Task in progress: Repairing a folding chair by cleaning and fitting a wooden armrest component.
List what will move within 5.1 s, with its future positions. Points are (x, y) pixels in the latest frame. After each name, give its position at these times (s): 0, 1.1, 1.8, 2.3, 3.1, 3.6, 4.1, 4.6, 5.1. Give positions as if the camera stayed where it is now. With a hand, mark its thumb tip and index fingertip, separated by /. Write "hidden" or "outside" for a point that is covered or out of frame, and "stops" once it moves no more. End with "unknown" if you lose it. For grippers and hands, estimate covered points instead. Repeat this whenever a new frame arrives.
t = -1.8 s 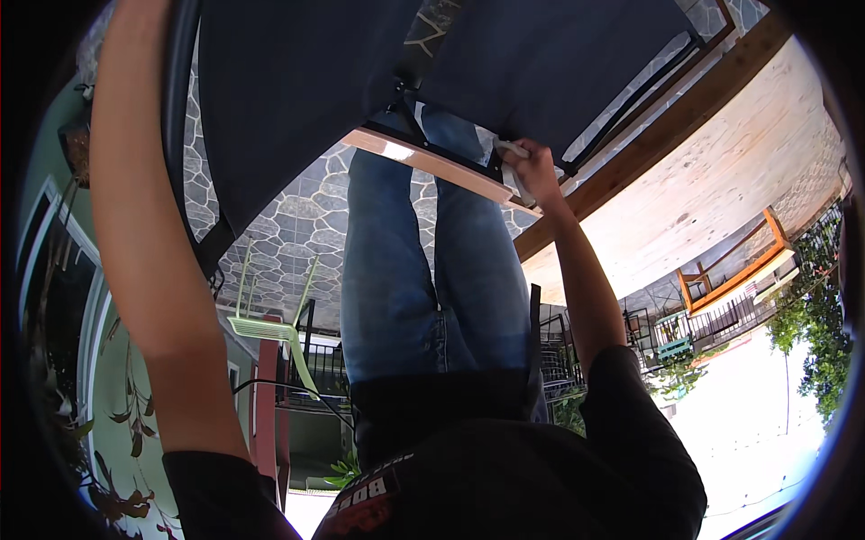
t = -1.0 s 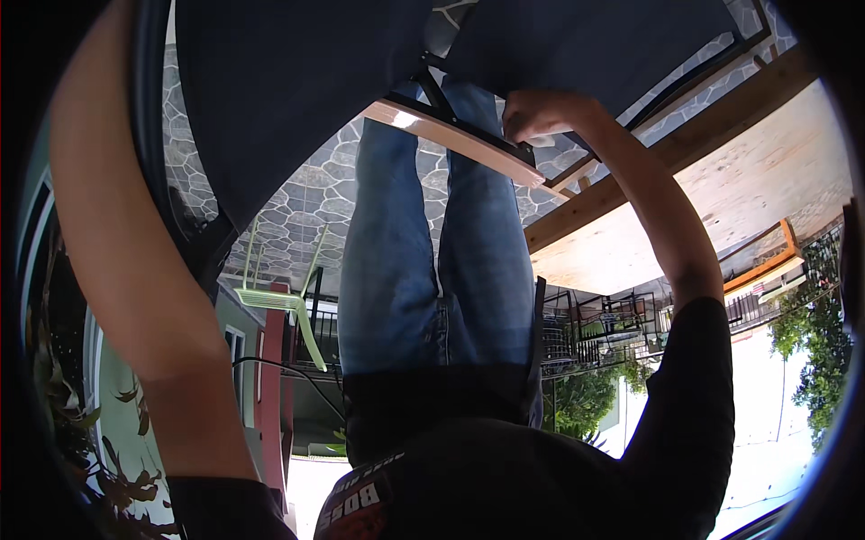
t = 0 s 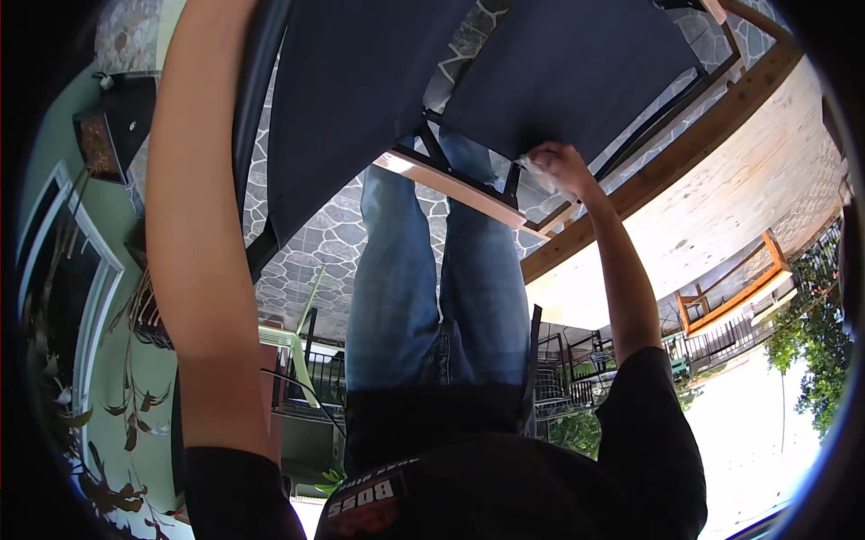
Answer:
white cleaning cloth: (541, 173) (372, 228) (514, 172) (496, 182) (496, 175) (513, 141) (512, 141) (517, 150) (492, 179)
right hand: (536, 161)/(533, 162) (400, 236)/(393, 210) (513, 177)/(525, 172) (504, 188)/(510, 179) (502, 171)/(504, 163) (523, 141)/(523, 132) (525, 145)/(522, 135) (522, 147)/(522, 144) (504, 178)/(507, 173)

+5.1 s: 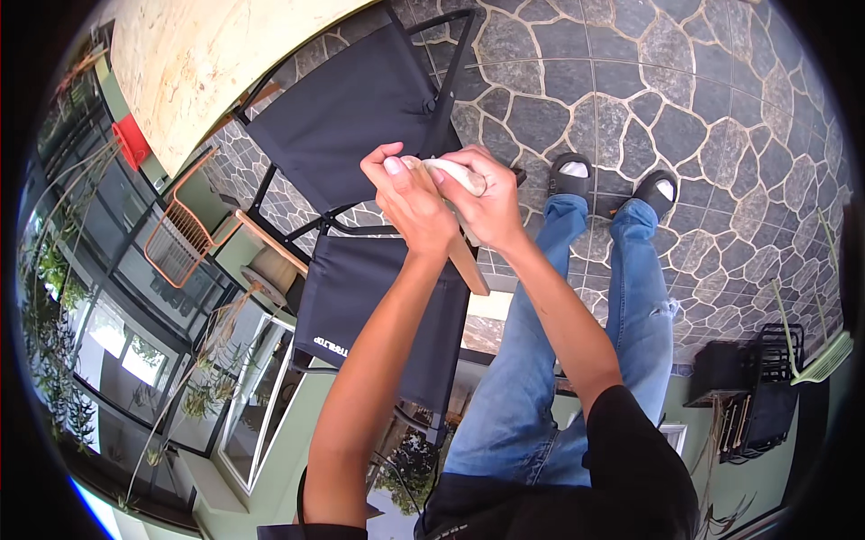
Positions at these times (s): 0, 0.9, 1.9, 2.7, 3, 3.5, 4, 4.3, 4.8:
white cleaning cloth: (457, 174) (449, 125) (457, 221) (494, 255) (470, 263) (479, 253) (462, 238) (482, 211) (487, 210)
left hand: (387, 156)/(399, 150) (362, 166)/(388, 159) (359, 164)/(385, 155) (358, 158)/(383, 157) (356, 158)/(384, 160) (353, 154)/(379, 156) (356, 153)/(386, 156) stops
right hand: (436, 175)/(436, 165) (440, 122)/(447, 115) (432, 214)/(435, 213) (479, 239)/(478, 240) (455, 254)/(455, 253) (468, 250)/(468, 248) (458, 228)/(470, 223) (478, 204)/(493, 210) (481, 205)/(496, 214)

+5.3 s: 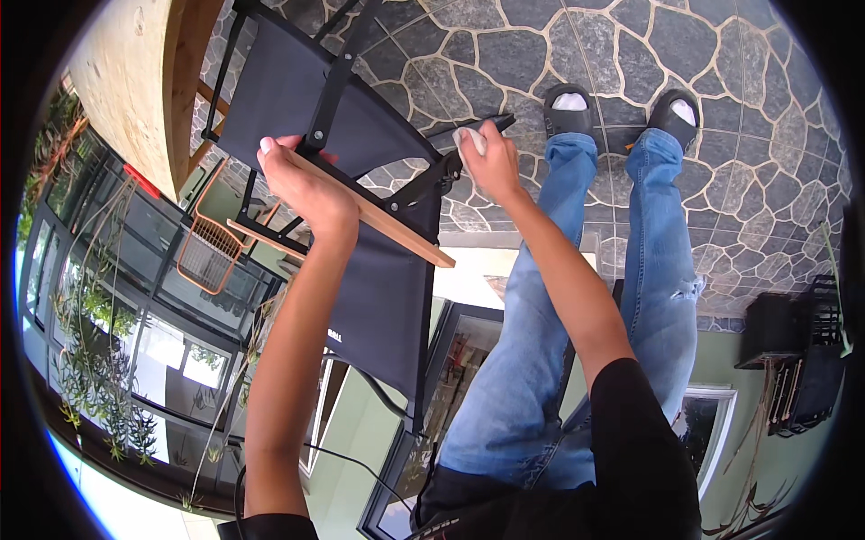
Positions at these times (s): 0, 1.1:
right hand: (457, 139)/(475, 143) (474, 133)/(490, 141)

